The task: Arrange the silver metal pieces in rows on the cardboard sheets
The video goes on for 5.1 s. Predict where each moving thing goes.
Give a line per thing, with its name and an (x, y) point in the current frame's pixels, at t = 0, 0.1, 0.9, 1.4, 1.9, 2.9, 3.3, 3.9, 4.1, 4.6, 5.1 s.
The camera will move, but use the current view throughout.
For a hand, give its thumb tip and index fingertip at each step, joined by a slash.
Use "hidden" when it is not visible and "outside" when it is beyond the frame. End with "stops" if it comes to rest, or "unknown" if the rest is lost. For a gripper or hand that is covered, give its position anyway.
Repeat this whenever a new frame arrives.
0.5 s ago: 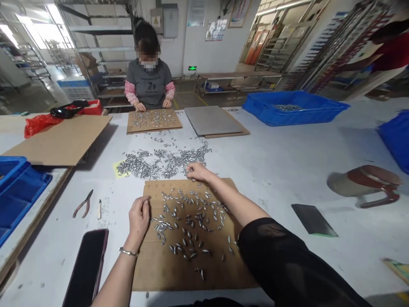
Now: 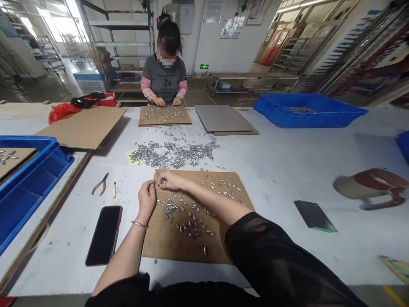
small silver metal pieces: (189, 211) (191, 211) (198, 206) (195, 211) (191, 209) (193, 208) (194, 208) stops
left hand: (152, 185)/(155, 182) (151, 185)/(155, 182) (160, 230)/(162, 231) (164, 209)/(167, 208) (157, 181)/(165, 180) (159, 189)/(161, 192) (159, 191)/(161, 194) (158, 201)/(163, 201) (159, 199)/(162, 202) (156, 196)/(159, 199) (155, 200)/(158, 201)
right hand: (162, 187)/(159, 186) (164, 196)/(158, 197) (210, 231)/(199, 230) (178, 199)/(176, 199) (172, 178)/(165, 176) (169, 186)/(168, 187) (171, 188)/(170, 190) (173, 197)/(173, 197) (169, 199)/(171, 201) (170, 198)/(171, 198) (170, 197)/(170, 198)

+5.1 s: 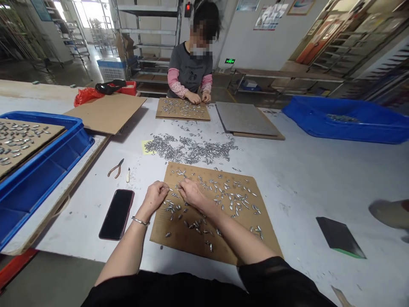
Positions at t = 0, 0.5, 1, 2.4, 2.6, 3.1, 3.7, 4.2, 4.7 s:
left hand: (166, 189)/(168, 191) (169, 193)/(171, 198) (162, 195)/(163, 199) (165, 223)/(167, 227) (165, 211)/(166, 216) (164, 210)/(166, 213) (168, 206)/(169, 209) (165, 207)/(166, 210) (162, 204)/(164, 208)
right hand: (181, 189)/(181, 190) (182, 198)/(182, 201) (183, 205)/(183, 207) (179, 207)/(181, 209) (179, 205)/(179, 206) (176, 206)/(177, 208) (182, 200)/(180, 201) (176, 201)/(176, 202) (176, 208)/(175, 210)

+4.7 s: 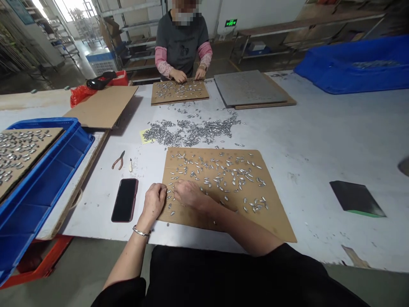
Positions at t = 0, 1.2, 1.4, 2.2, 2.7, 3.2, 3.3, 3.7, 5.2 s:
left hand: (164, 189)/(166, 192) (177, 212)/(179, 214) (174, 210)/(176, 210) (175, 196)/(177, 199) (174, 195)/(175, 197) (184, 198)/(186, 200) (186, 199)/(189, 201) (194, 208)/(196, 211) (159, 193)/(159, 195)
right hand: (178, 190)/(178, 192) (188, 198)/(190, 199) (189, 198)/(189, 200) (202, 203)/(202, 208) (195, 208)/(194, 213) (202, 201)/(203, 204) (200, 201)/(199, 205) (203, 205)/(203, 208) (197, 182)/(197, 184)

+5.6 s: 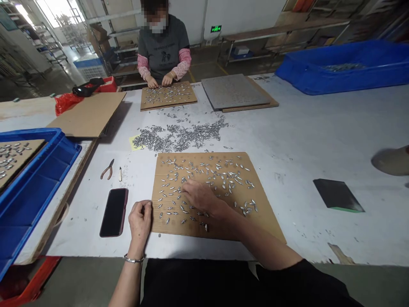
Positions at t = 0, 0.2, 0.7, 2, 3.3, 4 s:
right hand: (185, 191)/(186, 195) (180, 197)/(181, 200) (181, 187)/(181, 189) (167, 201)/(169, 202) (192, 192)/(196, 195) (191, 184)/(194, 188)

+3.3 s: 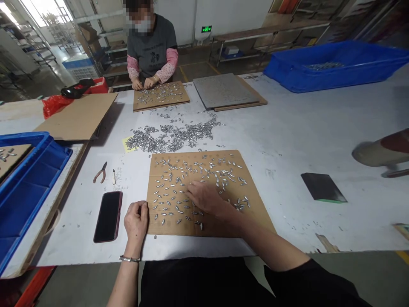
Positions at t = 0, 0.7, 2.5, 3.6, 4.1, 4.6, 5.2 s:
right hand: (187, 192)/(191, 195) (186, 184)/(189, 188) (171, 173)/(171, 175) (168, 173)/(169, 176) (172, 178)/(174, 182) (173, 173)/(174, 176) (178, 173)/(179, 175)

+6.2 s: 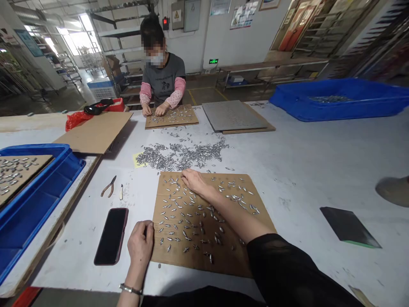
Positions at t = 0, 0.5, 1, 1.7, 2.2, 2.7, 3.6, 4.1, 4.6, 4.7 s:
right hand: (184, 177)/(183, 178) (181, 183)/(182, 186) (182, 182)/(183, 185) (189, 185)/(192, 187) (197, 183)/(199, 188) (193, 179)/(196, 182) (182, 185)/(183, 188) (173, 185)/(174, 187) (179, 178)/(180, 182) (176, 179)/(179, 184)

